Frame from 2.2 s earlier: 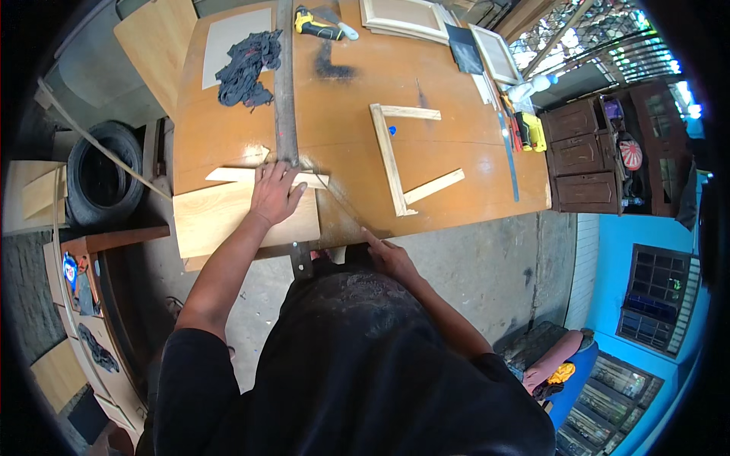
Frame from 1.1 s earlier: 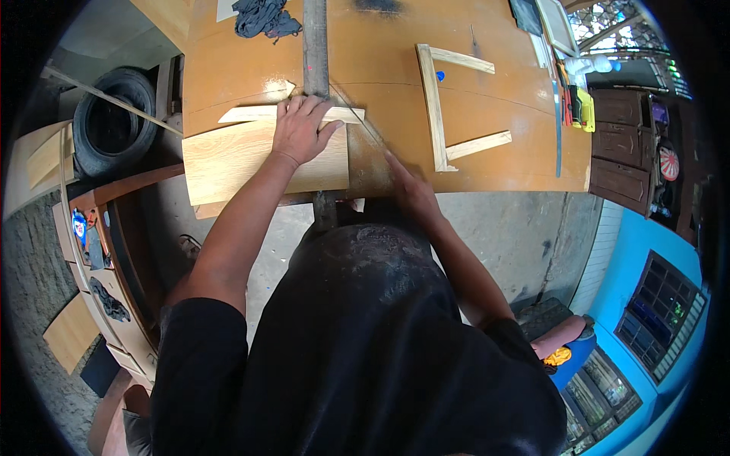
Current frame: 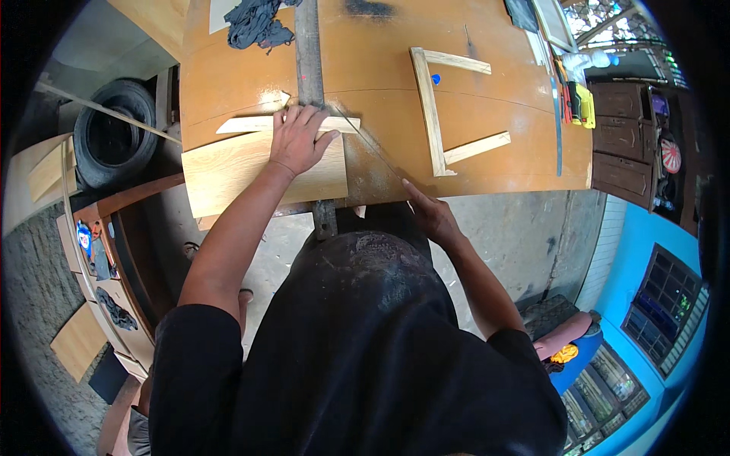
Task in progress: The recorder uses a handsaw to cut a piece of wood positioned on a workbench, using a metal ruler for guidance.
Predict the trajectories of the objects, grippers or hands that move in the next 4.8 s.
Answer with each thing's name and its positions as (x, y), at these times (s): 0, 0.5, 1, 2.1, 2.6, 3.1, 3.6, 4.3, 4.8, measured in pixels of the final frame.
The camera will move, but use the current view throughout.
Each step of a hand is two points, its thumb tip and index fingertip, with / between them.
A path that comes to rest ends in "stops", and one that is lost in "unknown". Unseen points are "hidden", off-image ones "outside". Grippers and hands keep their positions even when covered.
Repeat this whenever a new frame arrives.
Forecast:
narrow handsaw with dark handle: (380, 155) (362, 146) (362, 138) (518, 115) (514, 110) (512, 119) (513, 111) (532, 102) (402, 145)
long wood strip with mitred ends: (289, 123) (288, 125) (288, 124) (279, 131) (264, 142) (261, 150) (265, 146) (280, 130) (287, 138)
left hand: (334, 132)/(325, 113) (330, 138)/(320, 120) (332, 136)/(324, 117) (306, 141)/(296, 119) (291, 154)/(273, 132) (289, 166)/(266, 147) (289, 157)/(273, 134) (312, 138)/(300, 118) (329, 141)/(317, 121)
right hand: (412, 203)/(405, 180) (379, 195)/(375, 158) (375, 189)/(370, 152) (512, 155)/(522, 147) (523, 146)/(531, 136) (524, 152)/(533, 141) (524, 146)/(532, 137) (524, 138)/(528, 134) (418, 197)/(420, 179)

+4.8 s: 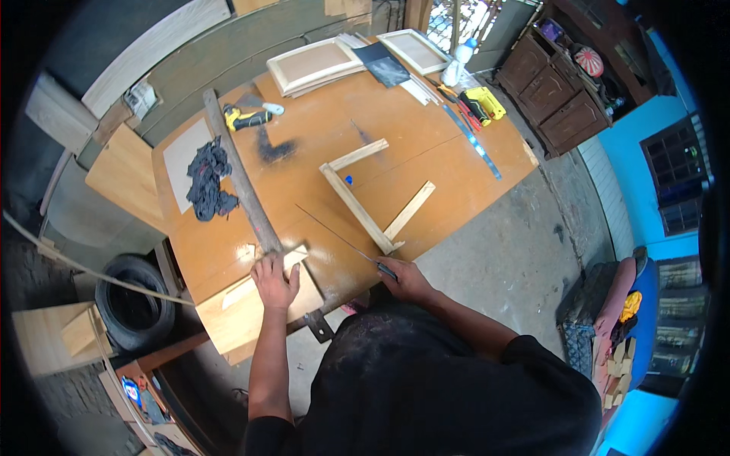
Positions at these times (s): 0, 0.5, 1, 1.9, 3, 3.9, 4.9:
narrow handsaw with dark handle: (348, 243) (337, 261) (341, 261) (334, 254) (329, 251) stops
long wood strip with mitred ends: (266, 276) (262, 268) (262, 263) stops
right hand: (380, 274)/(376, 260) (378, 286)/(361, 267) (383, 288)/(366, 270) (375, 280)/(355, 262) (372, 277)/(355, 261) (370, 279)/(351, 262) (368, 283)/(347, 261)

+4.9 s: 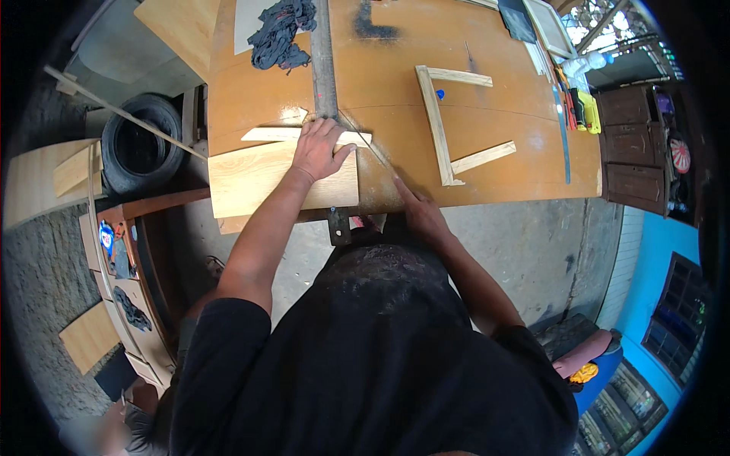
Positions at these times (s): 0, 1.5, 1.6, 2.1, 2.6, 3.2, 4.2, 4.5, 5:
narrow handsaw with dark handle: (378, 155) (468, 156) (501, 145) (523, 128) (525, 139) (527, 145) (525, 136) (521, 133) (521, 125)
long wood strip with mitred ends: (306, 135) (306, 136) (303, 138) (296, 154) (292, 165) (289, 172) (296, 162) (295, 155) (298, 146)
left hand: (351, 145)/(343, 131) (347, 144)/(340, 133) (344, 142)/(337, 132) (336, 166)/(324, 156) (334, 180)/(321, 173) (335, 186)/(321, 180) (339, 175)/(326, 168) (336, 168)/(323, 161) (337, 154)/(326, 144)
right hand: (407, 206)/(398, 174) (464, 203)/(476, 181) (488, 195)/(501, 175) (516, 161)/(528, 148) (518, 165)/(531, 153) (520, 172)/(533, 161) (519, 160)/(533, 151) (514, 162)/(527, 152) (513, 154)/(527, 143)

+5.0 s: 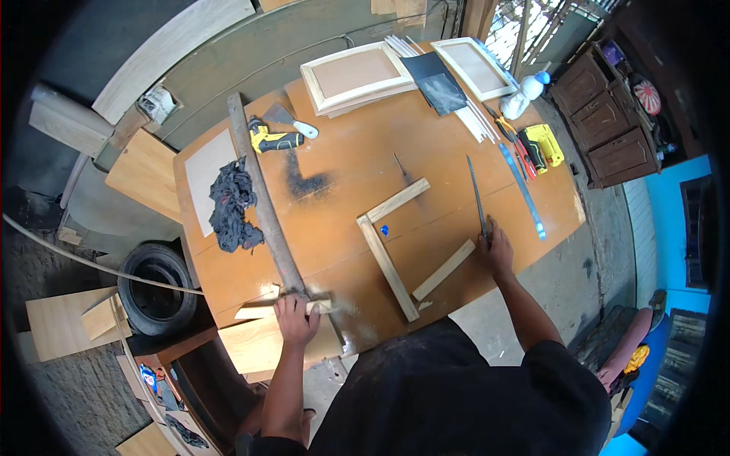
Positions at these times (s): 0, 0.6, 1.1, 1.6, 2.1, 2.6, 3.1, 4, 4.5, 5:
narrow handsaw with dark handle: (479, 202) (376, 307) (369, 322) (373, 317) (367, 315) (357, 308) (361, 312) (373, 282) (358, 281) (364, 292)
long wood strip with mitred ends: (283, 310) (281, 311) (284, 315) (285, 307) (286, 308) (286, 308) (285, 308) (282, 320) (262, 356) (282, 367)
left hand: (316, 307)/(305, 300) (322, 304)/(309, 290) (325, 302)/(315, 286) (328, 296)/(320, 281) (327, 297)/(318, 283) (326, 297)/(316, 283) (325, 298)/(315, 285) (310, 300)/(305, 293) (232, 327)/(215, 314) (243, 337)/(231, 324)
right hand: (479, 236)/(491, 217) (413, 332)/(407, 316) (407, 347)/(394, 330) (414, 343)/(399, 327) (406, 342)/(392, 325) (394, 332)/(378, 316) (400, 337)/(384, 320) (396, 317)/(390, 294) (382, 311)/(373, 288) (343, 366)/(338, 353)

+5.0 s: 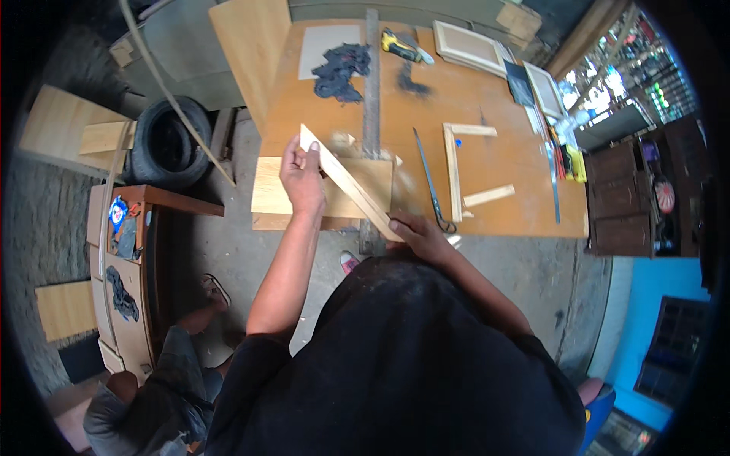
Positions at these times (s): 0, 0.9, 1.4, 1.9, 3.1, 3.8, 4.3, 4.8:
narrow handsaw with dark handle: (429, 180) (429, 180) (429, 180) (429, 180) (429, 180) (426, 176) (427, 180) (402, 147)
long wood strip with mitred ends: (348, 184) (411, 202) (532, 166) (537, 170) stops
long pale wood strip: (453, 172) (453, 172) (453, 172) (453, 172) (350, 187) (334, 191) (330, 201) (334, 198)
left hand: (316, 145)/(305, 135) (307, 203)/(312, 207) (327, 221)/(330, 224) (335, 227)/(339, 229) (325, 168)/(330, 159) (345, 175)/(342, 162) (362, 172)/(353, 158) (366, 170)/(356, 157)
right hand: (393, 224)/(386, 217) (431, 227)/(431, 210) (526, 193)/(536, 190) (449, 179)/(456, 159) (407, 212)/(409, 181) (432, 212)/(437, 194) (439, 217)/(442, 211) (410, 175)/(407, 176)

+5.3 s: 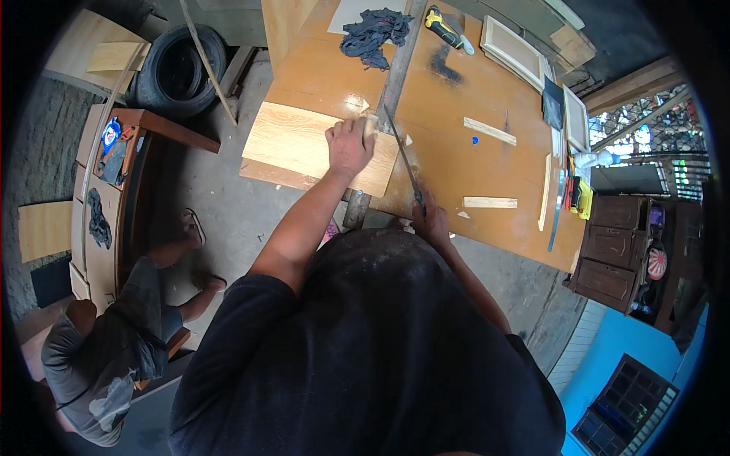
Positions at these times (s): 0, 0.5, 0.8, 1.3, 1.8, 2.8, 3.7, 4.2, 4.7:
long pale wood strip: (355, 170) (353, 177) (350, 186) (341, 179) (352, 181) (347, 187) stops

